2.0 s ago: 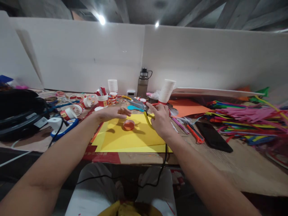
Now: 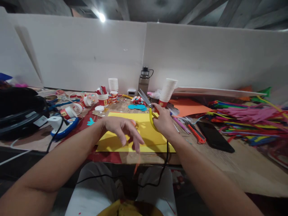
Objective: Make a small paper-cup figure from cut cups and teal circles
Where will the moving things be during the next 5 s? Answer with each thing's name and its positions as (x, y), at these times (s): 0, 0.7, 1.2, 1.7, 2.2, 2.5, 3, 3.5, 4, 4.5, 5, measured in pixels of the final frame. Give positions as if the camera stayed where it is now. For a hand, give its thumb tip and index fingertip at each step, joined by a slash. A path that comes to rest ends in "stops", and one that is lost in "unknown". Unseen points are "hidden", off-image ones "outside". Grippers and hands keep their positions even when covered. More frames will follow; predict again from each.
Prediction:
scissors with yellow and red handles: (151, 107) (149, 111) (146, 113) (151, 110) (153, 109) (147, 113) stops
cut paper cup base with orange inside: hidden (130, 124) (136, 120) (142, 119) (137, 108) (133, 104) (131, 101) (130, 101) (130, 101) (129, 100) (128, 99)
left hand: (128, 146)/(141, 143) (131, 120)/(127, 120) (136, 117)/(133, 117) (143, 130)/(146, 112) (139, 115)/(138, 102) (136, 109)/(134, 97) (133, 106)/(131, 95) (134, 107)/(131, 95) (133, 107)/(130, 95) (133, 106)/(130, 95) (129, 102)/(129, 95)
right hand: (156, 118)/(151, 104) (143, 115)/(145, 109) (142, 118)/(142, 111) (146, 117)/(147, 106) (146, 110)/(149, 106) (143, 115)/(145, 110) (142, 118)/(142, 113) (143, 118)/(142, 114) (143, 118)/(143, 114) stops

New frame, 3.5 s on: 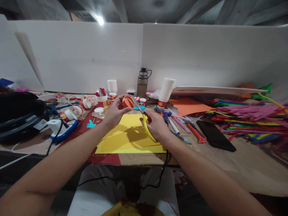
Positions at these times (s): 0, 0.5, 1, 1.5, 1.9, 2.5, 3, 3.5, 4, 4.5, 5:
left hand: (132, 108)/(129, 96) (131, 108)/(128, 96) (131, 107)/(128, 96) (127, 104)/(127, 97) (122, 100)/(128, 97) (124, 103)/(132, 98) (118, 95)/(128, 95) (120, 97)/(129, 98) (116, 92)/(127, 97) (120, 97)/(130, 98) (117, 95)/(129, 99)

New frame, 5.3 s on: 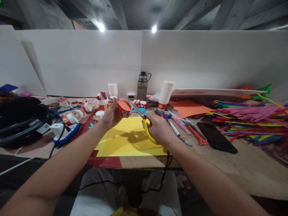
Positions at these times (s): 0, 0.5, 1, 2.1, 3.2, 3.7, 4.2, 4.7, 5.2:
left hand: (116, 96)/(128, 102) (121, 101)/(131, 102) (118, 98)/(129, 102) (118, 96)/(129, 104) (118, 97)/(130, 103) (120, 98)/(131, 104) (119, 97)/(130, 103) (121, 102)/(131, 105) (118, 97)/(130, 103)

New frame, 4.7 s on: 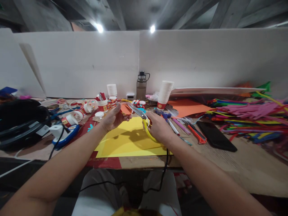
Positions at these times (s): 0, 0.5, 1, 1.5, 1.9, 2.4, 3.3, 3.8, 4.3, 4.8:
left hand: (120, 102)/(130, 105) (116, 98)/(128, 103) (119, 100)/(130, 106) (118, 100)/(129, 104) (119, 100)/(128, 105) (118, 99)/(129, 106) (117, 97)/(127, 105) (117, 98)/(128, 106) (120, 104)/(127, 107) (122, 108)/(128, 109)

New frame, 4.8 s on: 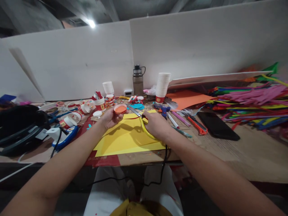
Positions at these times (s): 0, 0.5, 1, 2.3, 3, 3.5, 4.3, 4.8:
scissors with yellow and red handles: (140, 116) (145, 112) (145, 109) (148, 105) (149, 106) (150, 105) (156, 102) (163, 99)
cut paper cup base with orange inside: (120, 109) (117, 105) (120, 104) (127, 106) (130, 107) (124, 105) (130, 127) (130, 127)
thin red and white paper cup strip: (131, 118) (138, 121) hidden hidden hidden hidden (147, 122) (154, 124)
left hand: (118, 105)/(125, 106) (116, 102)/(122, 100) (116, 100)/(121, 100) (129, 113)/(127, 101) (127, 109)/(132, 105) (118, 102)/(126, 106) (126, 125)/(130, 115) (148, 124)/(151, 122)
right hand: (144, 122)/(142, 117) (139, 116)/(143, 117) (143, 104)/(140, 114) (144, 108)/(139, 105) (141, 108)/(142, 108) (141, 109)/(143, 106) (147, 104)/(149, 101) (152, 100)/(154, 96)

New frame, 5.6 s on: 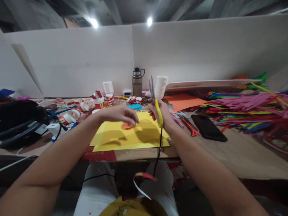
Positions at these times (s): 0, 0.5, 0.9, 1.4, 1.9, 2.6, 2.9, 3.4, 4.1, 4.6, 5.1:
scissors with yellow and red handles: (155, 102) (149, 106) (148, 107) (145, 110) (142, 112) (142, 112) (142, 111) (141, 112) (144, 109) (144, 108) (146, 107)
teal and orange paper circle: hidden (128, 106) (126, 103) (127, 120) (127, 122) (128, 123) (127, 123) (127, 123) (125, 110) (131, 115) (135, 111)
left hand: (134, 125)/(137, 125) (132, 109)/(130, 107) (127, 100)/(127, 103) (126, 118)/(127, 116) (127, 120)/(128, 120) (128, 129)/(127, 120) (126, 128)/(125, 120) (126, 129)/(126, 122) (123, 115)/(125, 111) (127, 112)/(135, 118) (137, 108)/(135, 109)
right hand: (146, 104)/(148, 102) (141, 110)/(144, 106) (141, 111)/(143, 107) (140, 113)/(141, 109) (138, 117)/(138, 111) (139, 117)/(138, 110) (138, 117)/(137, 110) (138, 118)/(137, 111) (138, 114)/(139, 108) (135, 113)/(136, 104) (136, 112)/(139, 105)

